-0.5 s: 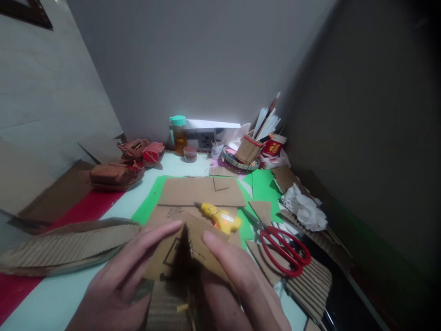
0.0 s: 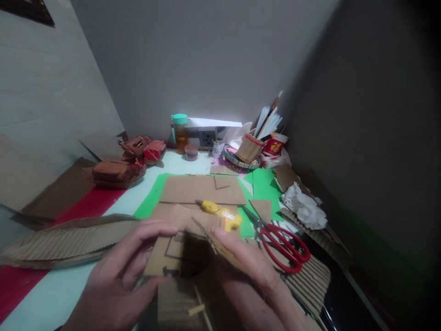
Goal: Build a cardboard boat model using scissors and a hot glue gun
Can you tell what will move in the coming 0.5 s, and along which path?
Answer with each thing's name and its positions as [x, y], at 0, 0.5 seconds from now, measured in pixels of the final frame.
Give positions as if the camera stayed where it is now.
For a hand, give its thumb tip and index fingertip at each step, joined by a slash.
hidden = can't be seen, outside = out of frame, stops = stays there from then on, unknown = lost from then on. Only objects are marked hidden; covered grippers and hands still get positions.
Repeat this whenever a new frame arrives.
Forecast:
left hand: [170, 259]/[170, 234] [173, 249]/[172, 215]
right hand: [221, 268]/[221, 232] [225, 269]/[213, 238]

